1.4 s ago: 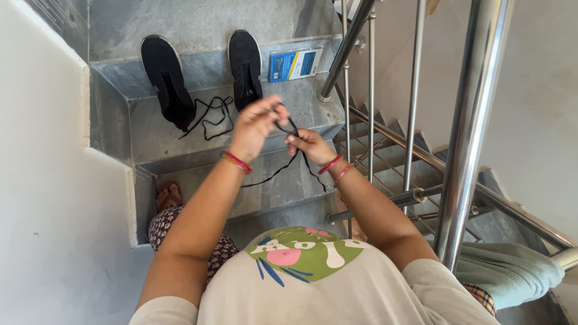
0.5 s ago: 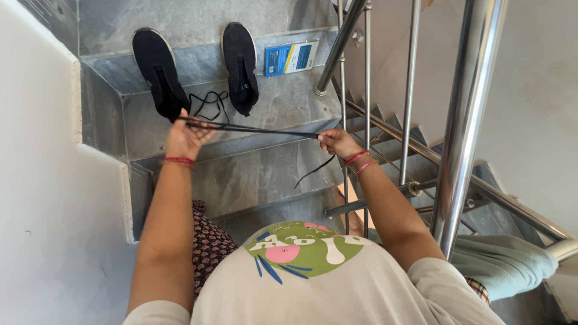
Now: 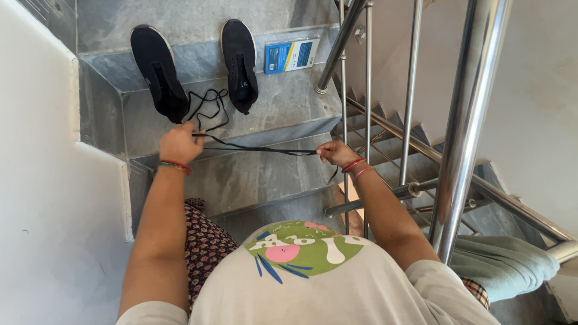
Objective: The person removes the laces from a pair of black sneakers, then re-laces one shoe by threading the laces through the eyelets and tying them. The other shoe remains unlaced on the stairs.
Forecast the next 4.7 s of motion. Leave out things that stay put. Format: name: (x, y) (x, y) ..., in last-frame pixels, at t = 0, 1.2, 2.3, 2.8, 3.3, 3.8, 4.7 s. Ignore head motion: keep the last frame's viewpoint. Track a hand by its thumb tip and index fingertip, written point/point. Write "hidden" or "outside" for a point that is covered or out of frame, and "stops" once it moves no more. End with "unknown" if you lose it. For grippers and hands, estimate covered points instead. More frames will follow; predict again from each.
black shoelace: (260, 149) (256, 157) (242, 143) (246, 146) (244, 140) (258, 154) (284, 90)
left hand: (202, 133)/(192, 132) (180, 127)/(190, 142) (173, 140)/(149, 125) (151, 144)/(149, 146) (160, 156)/(154, 154) (203, 141)/(197, 125) (248, 148)/(251, 134)
right hand: (317, 152)/(316, 155) (320, 150)/(320, 155) (324, 147)/(321, 152) (327, 149)/(323, 155) (334, 136)/(335, 139) (324, 130)/(321, 128) (294, 89)/(292, 81)

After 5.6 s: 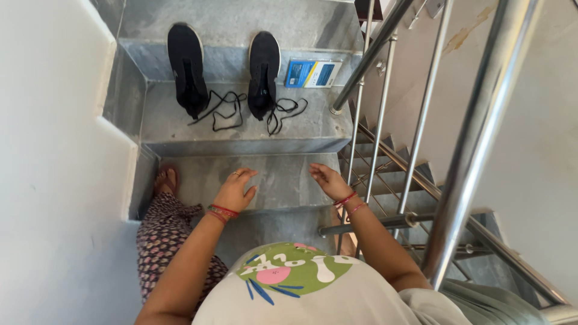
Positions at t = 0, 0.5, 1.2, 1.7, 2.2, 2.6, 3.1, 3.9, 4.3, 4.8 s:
left hand: (255, 188)/(255, 173) (223, 203)/(224, 186) (173, 267)/(177, 247) (172, 288)/(177, 268) (233, 290)/(242, 273) (232, 294)/(240, 277) (188, 279)/(195, 262) (174, 250)/(182, 234) (196, 202)/(202, 188) (241, 138)/(241, 133)
right hand: (314, 177)/(312, 165) (295, 181)/(291, 170) (280, 245)/(276, 229) (289, 278)/(285, 258) (345, 292)/(341, 273) (339, 300)/(332, 278) (291, 285)/(286, 263) (259, 260)/(256, 242) (253, 203)/(250, 190) (261, 175)/(259, 165)

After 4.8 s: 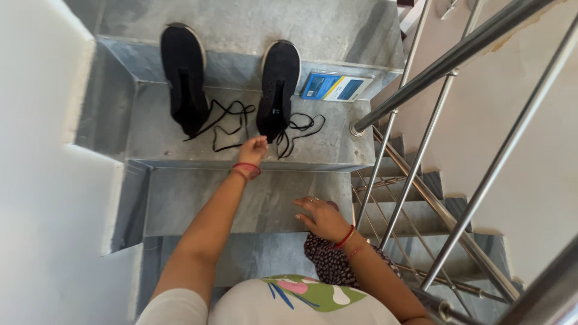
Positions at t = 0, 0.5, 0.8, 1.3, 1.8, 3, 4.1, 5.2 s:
black shoelace: (299, 130) (299, 130) (302, 116) (307, 93) (301, 123) (299, 127) (303, 142) (304, 154)
left hand: (267, 145)/(268, 139) (289, 171)/(287, 155) (290, 162)/(288, 151) (304, 85)/(308, 59) (297, 88)/(305, 74) (282, 161)/(283, 157) (322, 158)/(326, 155) (277, 157)/(278, 150)
right hand: (299, 218)/(296, 203) (296, 208)/(294, 193) (295, 207)/(292, 193) (295, 210)/(293, 197) (295, 213)/(292, 199) (294, 219)/(290, 205) (314, 187)/(331, 161) (332, 158)/(327, 158)

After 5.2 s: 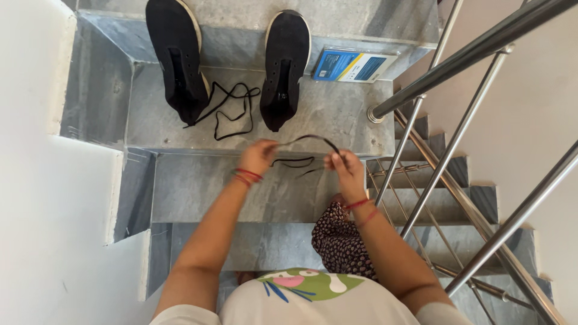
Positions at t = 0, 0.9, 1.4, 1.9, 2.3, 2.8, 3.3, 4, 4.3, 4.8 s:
black sneaker with white sole: (284, 70) (284, 70) (284, 70) (284, 70) (290, 33) (283, 73) (366, 215) (402, 318) outside outside
black shoelace: (305, 149) (318, 104) (312, 99) (326, 101) (326, 101) (323, 113) (323, 123) (316, 258) (351, 315) outside
left hand: (276, 149)/(278, 142) (313, 51)/(321, 26) (284, 79)/(287, 49) (281, 97)/(270, 78) (282, 90)/(273, 68) (245, 103)/(248, 90) (301, 162)/(309, 161) (315, 183)/(325, 175) (340, 231)/(353, 229) outside
right hand: (334, 157)/(329, 156) (340, 98)/(343, 92) (332, 96)/(337, 89) (323, 132)/(316, 118) (319, 139)/(317, 127) (327, 129)/(326, 128) (342, 165)/(341, 150) (343, 250)/(337, 247) (357, 322)/(353, 318) outside

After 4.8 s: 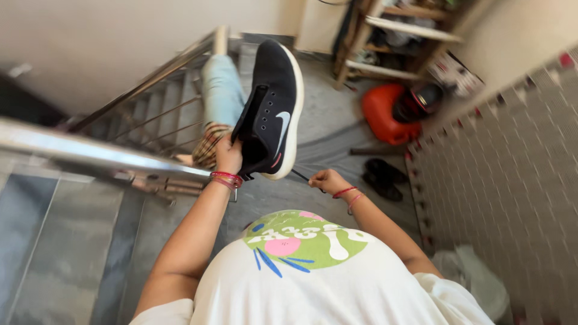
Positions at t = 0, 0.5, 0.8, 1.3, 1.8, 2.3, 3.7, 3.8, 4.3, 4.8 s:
black sneaker with white sole: (271, 110) (323, 89) (322, 78) (352, 56) (359, 57) outside outside outside outside outside
black shoelace: (301, 176) (338, 179) (353, 176) (386, 144) (388, 123) (380, 76) (405, 27) (396, 10) outside outside
left hand: (240, 136)/(243, 133) (278, 111)/(277, 109) (271, 99)/(269, 99) (280, 88)/(279, 86) (284, 88)/(281, 86) (330, 51)/(337, 36) (379, 15)/outside (367, 26)/(356, 13) outside outside
right hand: (311, 184)/(310, 183) (360, 211)/(361, 210) (396, 215)/(398, 215) (454, 172)/(455, 172) (491, 134)/(490, 135) (403, 72)/(405, 70) outside outside outside outside

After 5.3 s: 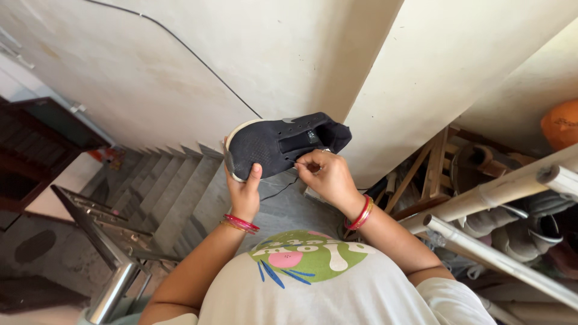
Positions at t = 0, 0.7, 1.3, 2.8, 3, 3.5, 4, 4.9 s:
black sneaker with white sole: (285, 144) (274, 143) (229, 138) (232, 160) (238, 158) (265, 144) (288, 146) (235, 141)
black shoelace: (283, 189) (320, 206) (240, 193) (255, 146) (252, 178) (292, 179) (325, 204) (243, 163)
left hand: (258, 165)/(230, 140) (266, 187)/(223, 161) (203, 180)/(173, 150) (210, 170)/(184, 150) (210, 170)/(186, 149) (235, 168)/(203, 147) (268, 177)/(232, 151) (214, 184)/(176, 159)
right hand: (298, 166)/(301, 165) (290, 170)/(294, 170) (237, 164)/(239, 156) (287, 115)/(280, 120) (284, 129)/(276, 132) (302, 194)/(295, 189) (299, 172)/(297, 166) (245, 165)/(257, 161)

